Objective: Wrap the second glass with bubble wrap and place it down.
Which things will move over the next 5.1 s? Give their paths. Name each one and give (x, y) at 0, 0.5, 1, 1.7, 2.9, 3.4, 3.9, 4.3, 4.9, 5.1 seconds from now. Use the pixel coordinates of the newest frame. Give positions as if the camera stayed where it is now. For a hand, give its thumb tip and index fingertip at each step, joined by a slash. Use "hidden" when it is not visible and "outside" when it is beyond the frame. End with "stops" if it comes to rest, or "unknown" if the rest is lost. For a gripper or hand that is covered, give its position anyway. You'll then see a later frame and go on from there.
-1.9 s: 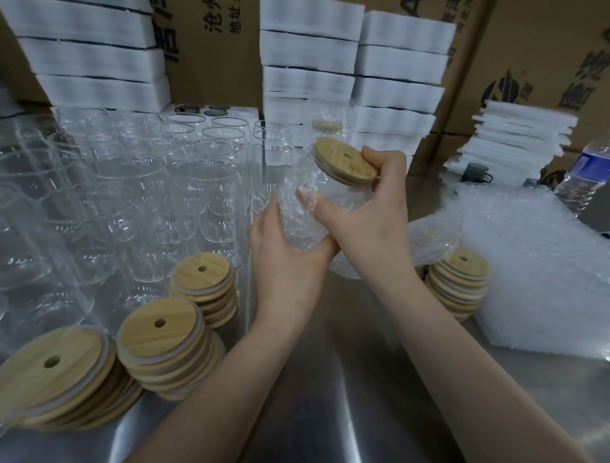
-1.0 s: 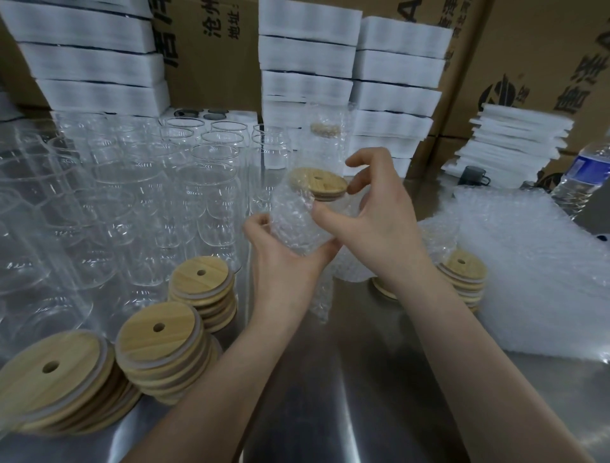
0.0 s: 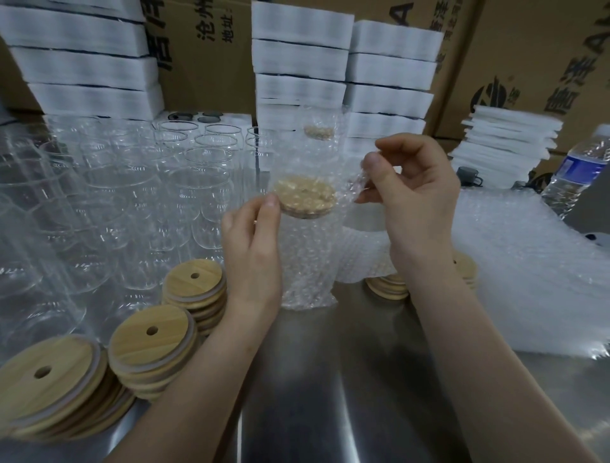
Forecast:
clear glass with wooden lid: (306, 239) (303, 243) (299, 249) (296, 247) (299, 231) (335, 158) (342, 178) (322, 175) stops
bubble wrap bag: (309, 239) (302, 241) (299, 244) (295, 248) (299, 234) (327, 163) (337, 179) (319, 174) (312, 173) (319, 169)
bubble wrap bag: (374, 250) (374, 250) (374, 250) (374, 250) (374, 250) (374, 250) (374, 250) (322, 230) (322, 236) (322, 239)
left hand: (273, 196)/(289, 198) (270, 184)/(269, 170) (269, 178)/(260, 160) (238, 200)/(247, 183) (249, 202)/(269, 192) (295, 221)/(288, 195) (359, 311)/(346, 280) (373, 318)/(369, 295) (370, 308)/(358, 312) (358, 290)/(357, 296)
right hand: (372, 156)/(378, 147) (323, 187)/(321, 181) (338, 177)/(341, 171) (330, 188)/(341, 194) (263, 254)/(312, 195) (315, 135)/(368, 130) (322, 161)/(372, 149) (305, 161)/(353, 146) (293, 165)/(348, 148) (306, 150)/(355, 108)

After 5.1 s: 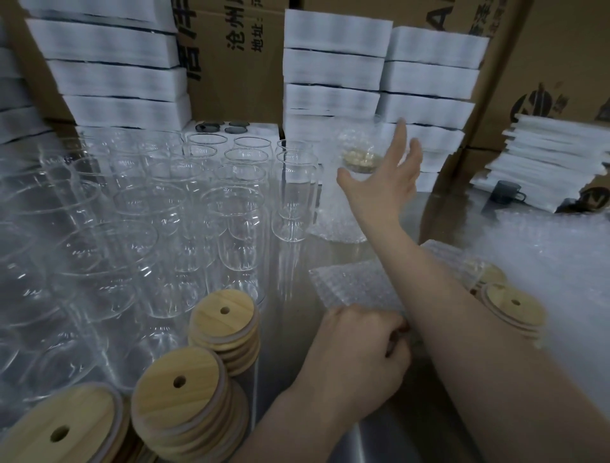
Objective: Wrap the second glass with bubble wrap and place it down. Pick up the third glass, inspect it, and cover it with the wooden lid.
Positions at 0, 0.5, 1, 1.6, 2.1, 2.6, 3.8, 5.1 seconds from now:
clear glass: (295, 198) (295, 197) (351, 227) (344, 240) (348, 249) (365, 244) (367, 248) (358, 254)
bubble wrap bag: (376, 284) (392, 295) (420, 320) stops
left hand: (406, 333)/(401, 337) (364, 293)/(368, 297) (362, 274)/(305, 215) (359, 260)/(306, 218) (346, 245)/(303, 217) (343, 243)/(327, 212) (348, 250)/(335, 217) (377, 247)/(322, 222)
right hand: (342, 167)/(398, 122) (301, 174)/(306, 171) (358, 199)/(366, 197) (369, 240)/(371, 218) (360, 252)/(344, 244) (372, 240)/(369, 224) (364, 251)/(365, 226) (380, 239)/(362, 233)

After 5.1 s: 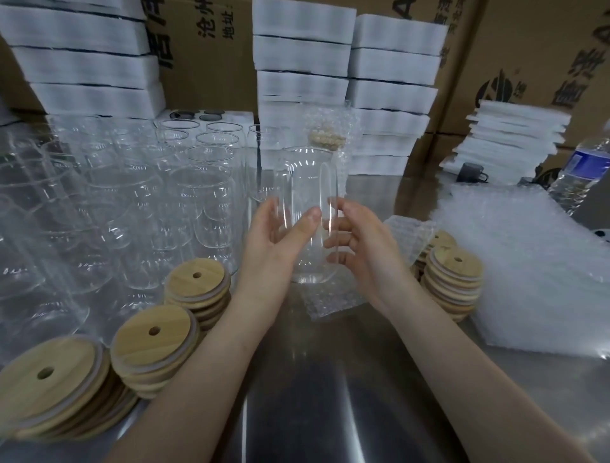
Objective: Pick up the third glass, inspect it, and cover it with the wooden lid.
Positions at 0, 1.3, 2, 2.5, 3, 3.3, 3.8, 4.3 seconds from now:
clear glass: (310, 215) (320, 232) (320, 226) (326, 238) (322, 229) (324, 230) (336, 237) (334, 224)
left hand: (329, 210)/(286, 195) (338, 254)/(296, 191) (337, 261)/(316, 197) (304, 256)/(298, 199) (319, 245)/(297, 197) (329, 249)/(300, 192) (331, 259)/(312, 203) (338, 213)/(328, 225)
right hand: (336, 206)/(324, 204) (349, 248)/(324, 196) (350, 197)/(321, 192) (325, 219)/(329, 211) (326, 268)/(317, 200) (348, 252)/(329, 202) (370, 200)/(340, 205) (391, 178)/(367, 172)

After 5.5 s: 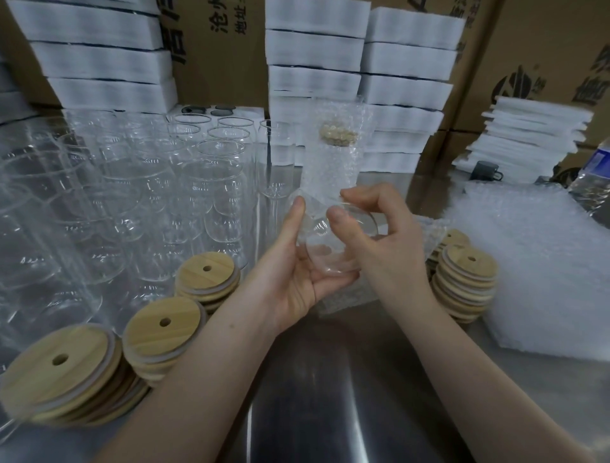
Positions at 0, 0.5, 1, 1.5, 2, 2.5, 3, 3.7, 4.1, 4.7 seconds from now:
clear glass: (335, 232) (317, 227) (330, 230) (319, 217) (325, 221) (324, 231) (324, 231) (324, 231) (306, 217) (295, 222)
round wooden lid: (471, 260) (471, 260) (471, 260) (471, 260) (458, 248) (448, 238) (439, 230) (405, 195) (364, 222) (360, 201)
bubble wrap bag: (362, 282) (362, 282) (362, 282) (362, 282) (384, 257) (372, 248) (365, 244) (357, 266) stops
left hand: (306, 197)/(347, 222) (278, 195)/(335, 220) (297, 199)/(348, 223) (317, 201)/(324, 222) (350, 243)/(308, 201) (348, 256)/(307, 210) (349, 257)/(306, 211) (347, 255)/(304, 212) (327, 244)/(279, 202) (324, 245)/(265, 194)
right hand: (331, 211)/(343, 201) (318, 259)/(318, 188) (345, 203)/(338, 192) (383, 189)/(356, 185) (439, 237)/(448, 217) (410, 255)/(433, 238) (400, 256)/(421, 223) (424, 161)/(397, 185) (396, 178)/(341, 218) (364, 191)/(334, 200)

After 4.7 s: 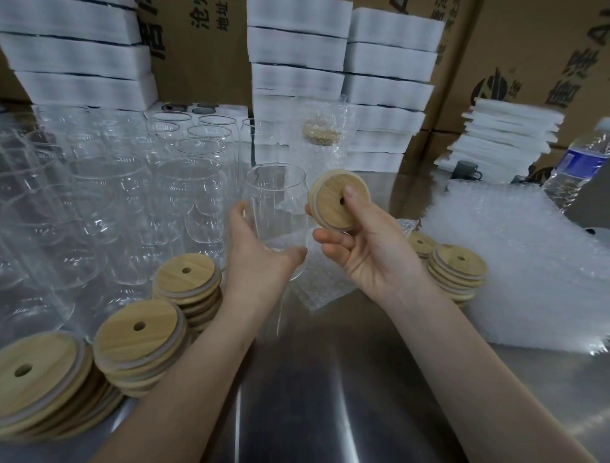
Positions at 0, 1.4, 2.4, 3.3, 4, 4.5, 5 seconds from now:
clear glass: (277, 221) (276, 221) (276, 221) (276, 221) (287, 213) (303, 217) (302, 216)
round wooden lid: (339, 200) (342, 184) (301, 199) (339, 180) (354, 186) (342, 187) (340, 191)
left hand: (306, 244)/(246, 194) (369, 254)/(374, 212) (336, 210)/(295, 168) (279, 220)/(248, 180) (317, 237)/(260, 189) (325, 247)/(285, 177) (326, 247)/(287, 174)
right hand: (345, 190)/(316, 199) (370, 179)/(330, 187) (300, 236)/(334, 149) (340, 191)/(361, 156) (364, 182)/(357, 161) (340, 201)/(344, 157) (340, 202)/(341, 159)

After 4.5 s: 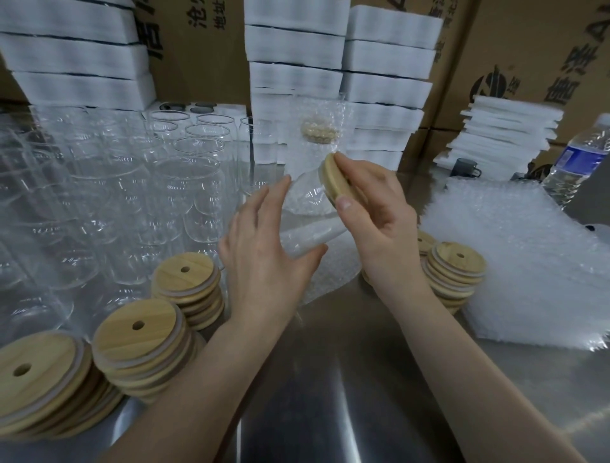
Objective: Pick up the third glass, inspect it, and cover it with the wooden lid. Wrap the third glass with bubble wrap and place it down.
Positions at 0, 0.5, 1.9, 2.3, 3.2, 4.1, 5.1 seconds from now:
clear glass: (301, 215) (301, 214) (286, 221) (279, 225) (275, 222) stops
round wooden lid: (340, 184) (338, 188) (285, 172) (278, 175) stops
bubble wrap bag: (334, 262) (334, 262) (350, 236) (339, 209) (359, 189) (325, 218) (328, 241)
left hand: (324, 245)/(283, 175) (325, 246)/(285, 172) (318, 233)/(254, 193) (310, 232)/(248, 192) (298, 222)/(247, 164) (328, 250)/(317, 258) (326, 241)/(320, 233)
right hand: (338, 199)/(342, 155) (338, 200)/(339, 157) (304, 276)/(310, 276) (369, 214)/(361, 206) (383, 207)/(373, 196) (347, 220)/(330, 219) (355, 223)/(328, 210)

